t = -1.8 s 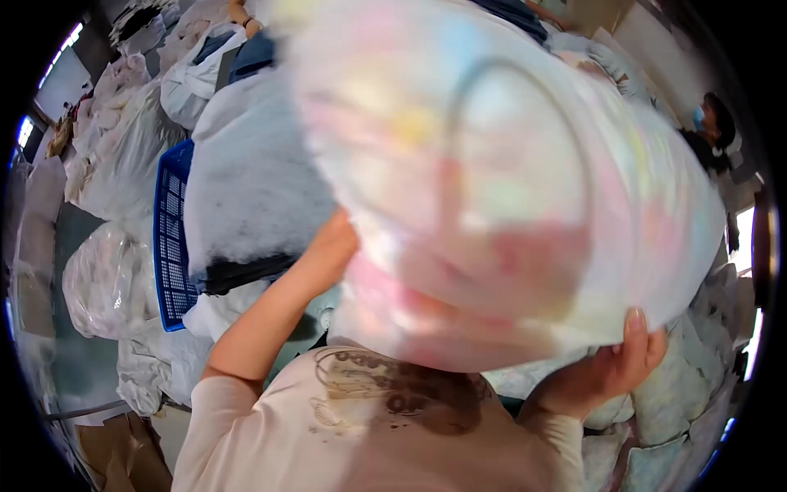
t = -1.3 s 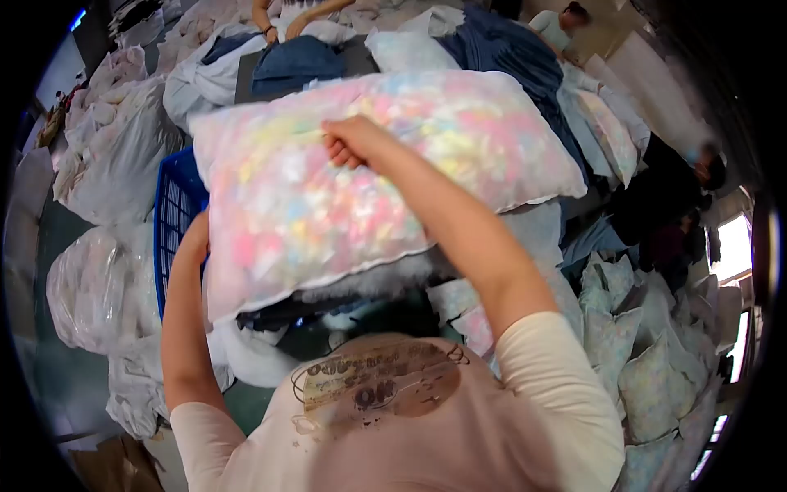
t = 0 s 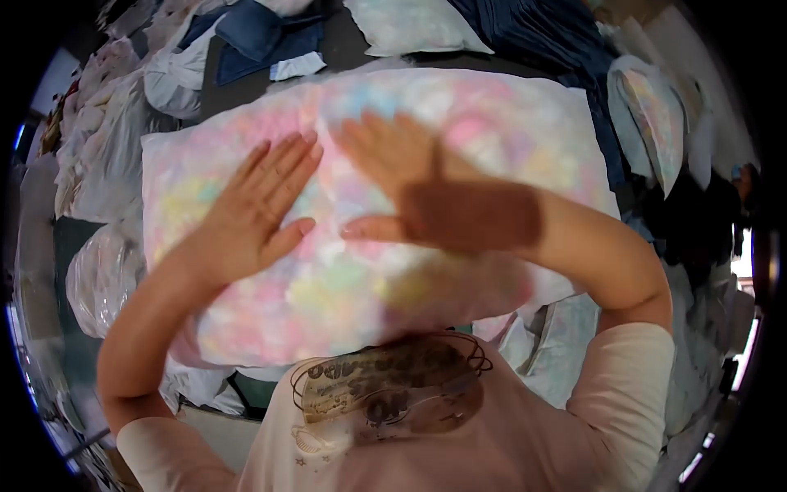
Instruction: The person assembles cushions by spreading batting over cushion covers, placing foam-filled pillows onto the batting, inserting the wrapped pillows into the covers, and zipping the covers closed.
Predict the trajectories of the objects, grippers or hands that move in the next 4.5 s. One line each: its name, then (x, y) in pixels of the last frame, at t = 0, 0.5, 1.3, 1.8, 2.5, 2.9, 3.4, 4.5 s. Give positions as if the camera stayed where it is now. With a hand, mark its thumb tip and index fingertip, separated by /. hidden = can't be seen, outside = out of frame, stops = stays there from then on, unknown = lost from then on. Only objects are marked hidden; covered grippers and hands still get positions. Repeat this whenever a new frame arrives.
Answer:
large pillow filled with pastel foam pieces: (375, 209) (389, 178) (380, 241) (352, 231) (327, 252) (331, 236) (299, 241) (187, 269)
white batting sheet: (367, 312) (367, 312) hidden hidden hidden hidden hidden (197, 244)
left hand: (302, 217)/(315, 155) (321, 120)/(327, 84) (316, 254)/(334, 206) (317, 219)/(330, 175) (214, 187)/(215, 158) (212, 182)/(214, 154) (213, 175)/(213, 149) (179, 300)/(192, 300)
right hand: (361, 230)/(353, 137) (346, 116)/(342, 72) (493, 163)/(523, 130) (528, 160)/(549, 142) (296, 116)/(299, 68) (429, 105)/(435, 43) (501, 114)/(529, 71) (191, 177)/(197, 173)

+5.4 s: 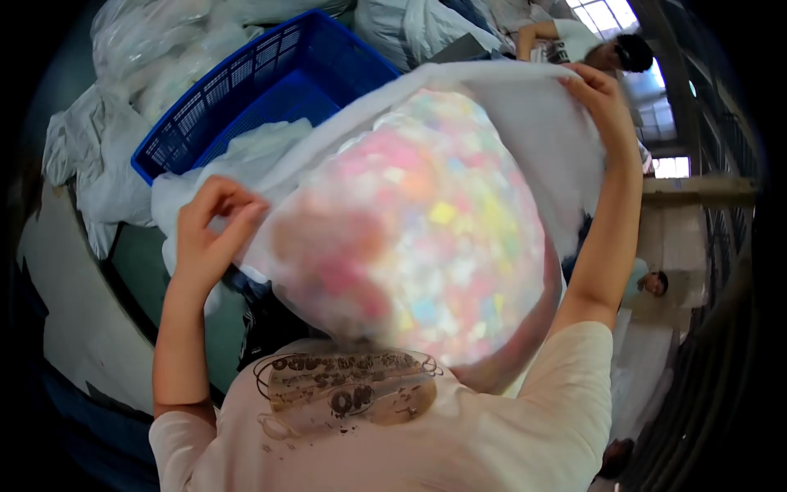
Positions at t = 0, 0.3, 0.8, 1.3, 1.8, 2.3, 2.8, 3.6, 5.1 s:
large pillow filled with pastel foam pieces: (412, 234) (412, 234) (438, 281) (448, 297) (448, 297) (448, 297) (448, 297) (448, 297) (424, 272)
white batting sheet: (418, 92) (427, 112) (506, 143) (561, 243) (530, 243) (548, 258) (550, 272) (549, 256) (544, 230)
left hand: (252, 209)/(246, 204) (227, 189)/(219, 155) (237, 204)/(249, 201) (339, 130)/(367, 70) (505, 162)/(493, 143) (488, 138)/(492, 123) (503, 161)/(494, 139) (485, 157)/(488, 132) (386, 208)/(383, 205)
right hand: (564, 80)/(552, 76) (548, 252)/(546, 220) (541, 303)/(555, 304) (581, 311)/(577, 303) (554, 304)/(554, 301) (582, 323)/(584, 321) (557, 346)/(562, 340) (561, 357)/(562, 359) (496, 320)/(527, 297)

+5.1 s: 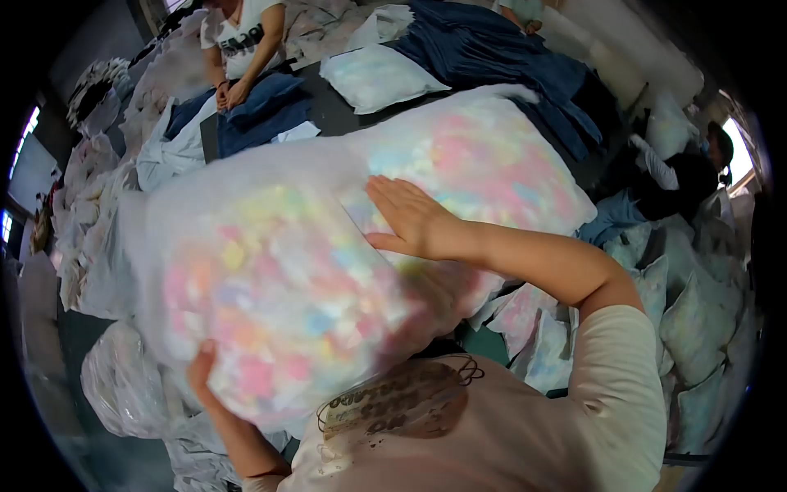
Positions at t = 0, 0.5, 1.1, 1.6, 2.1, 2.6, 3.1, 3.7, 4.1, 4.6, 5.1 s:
large pillow filled with pastel foam pieces: (363, 252) (462, 174) (483, 157) (526, 165) (489, 163) (476, 158) (558, 201) (585, 377) (580, 369) (531, 301) (488, 258)
white batting sheet: (295, 166) (511, 19) (497, 132) (526, 137) (474, 134) (473, 137) (555, 202) (573, 377) (570, 375) (521, 322) (448, 323)
blue and black zippered cushion cover: hidden (386, 222) (386, 222) (386, 222) (386, 222) (386, 222) (365, 238) (389, 245) (388, 263) (327, 312) (323, 277)
left hand: (213, 336)/(226, 324) (582, 91)/(568, 81) (612, 165)/(613, 153) (626, 173)/(618, 147) (562, 117)/(553, 107) (572, 135)/(566, 115) (446, 241)/(439, 223) (438, 321)/(440, 316) (429, 230)/(428, 237) (374, 144)/(384, 151) (450, 17)/(467, 20)
right hand: (371, 238)/(373, 187) (590, 128)/(559, 119) (503, 45)/(501, 32) (537, 95)/(529, 76) (497, 108)/(496, 99) (509, 119)/(506, 110) (557, 164)/(557, 155) (641, 302)/(643, 294) (650, 332)/(647, 327) (567, 145)/(580, 140) (385, 145)/(406, 128)

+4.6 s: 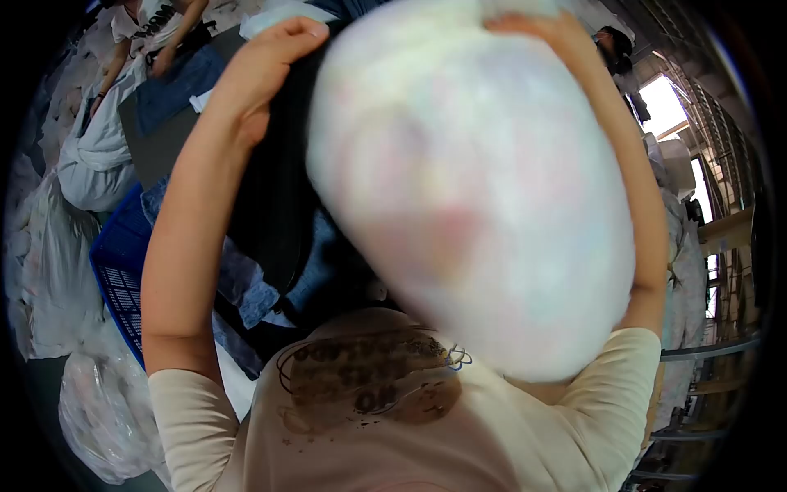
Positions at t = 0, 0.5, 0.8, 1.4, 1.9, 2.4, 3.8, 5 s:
large pillow filled with pastel foam pieces: (473, 191) (436, 158) (519, 155) (490, 143) (514, 106) (473, 140) hidden hidden
white batting sheet: (473, 191) (412, 206) (474, 275) (275, 354) hidden hidden hidden (311, 364)
blue and black zippered cushion cover: (277, 209) (275, 156) (367, 88) (328, 110) (362, 131) (413, 95) (471, 102) (289, 219)
left hand: (323, 32)/(330, 40) outside (543, 95)/(542, 110) (451, 130)/(450, 136) (481, 167)/(481, 165) (434, 159)/(438, 149) (511, 148)/(518, 134) (240, 357)/(239, 359)
right hand: (491, 24)/(502, 28) (330, 40)/(346, 29) (368, 72)/(362, 69) (298, 205)/(288, 192) (436, 81)/(434, 74) (465, 143)/(462, 130) (495, 116)/(491, 107) (407, 266)/(382, 286)

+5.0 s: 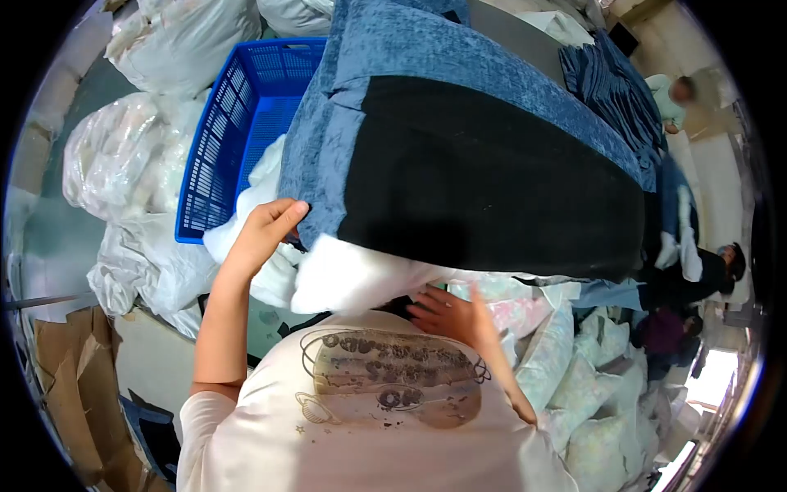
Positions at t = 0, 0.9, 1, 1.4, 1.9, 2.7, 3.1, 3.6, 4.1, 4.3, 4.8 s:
large pillow filled with pastel foam pieces: hidden hidden hidden (617, 262) (608, 244) (597, 225) (553, 221) (592, 239) hidden hidden hidden
blue and black zippered cushion cover: (455, 160) (462, 175) (482, 179) (554, 186) (509, 177) (559, 178) (566, 185) (597, 197) (529, 176) (532, 172) (555, 164)
left hand: (308, 206)/(299, 209) (292, 206)/(278, 176) (351, 214)/(335, 132) (450, 187)/(468, 149) (472, 270)/(486, 254) (481, 271)/(491, 252) (389, 177)/(368, 163) (547, 214)/(578, 156) (417, 132)/(413, 90) (411, 124)/(410, 83) (493, 223)/(525, 163)
right hand: (480, 287)/(449, 281) (337, 268)/(334, 237) (365, 292)/(364, 265) (581, 225)/(564, 207) (541, 237)/(528, 223) (586, 245)/(593, 241) (622, 259)/(621, 265) (626, 224)/(636, 213) unknown

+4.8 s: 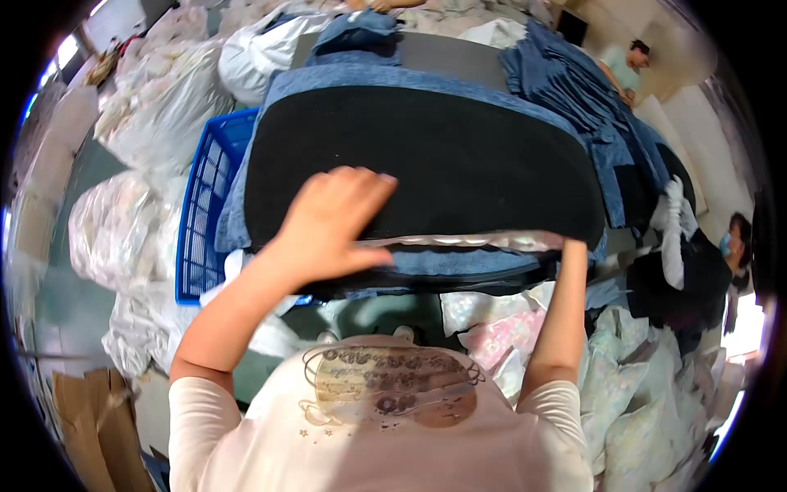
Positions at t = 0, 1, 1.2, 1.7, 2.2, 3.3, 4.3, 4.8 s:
large pillow filled with pastel foam pieces: hidden hidden hidden hidden hidden (422, 241) (475, 256) (475, 256)
blue and black zippered cushion cover: (418, 166) (468, 160) (460, 158) (441, 169) (442, 175) (335, 193) (321, 189) (355, 208)
left hand: (374, 239)/(381, 176) (509, 268)/(486, 266) (506, 267)/(483, 267) (439, 283)/(461, 265) (323, 244)/(332, 178) (240, 249)/(240, 241) (218, 243)/(212, 265) (200, 213)/(199, 229)

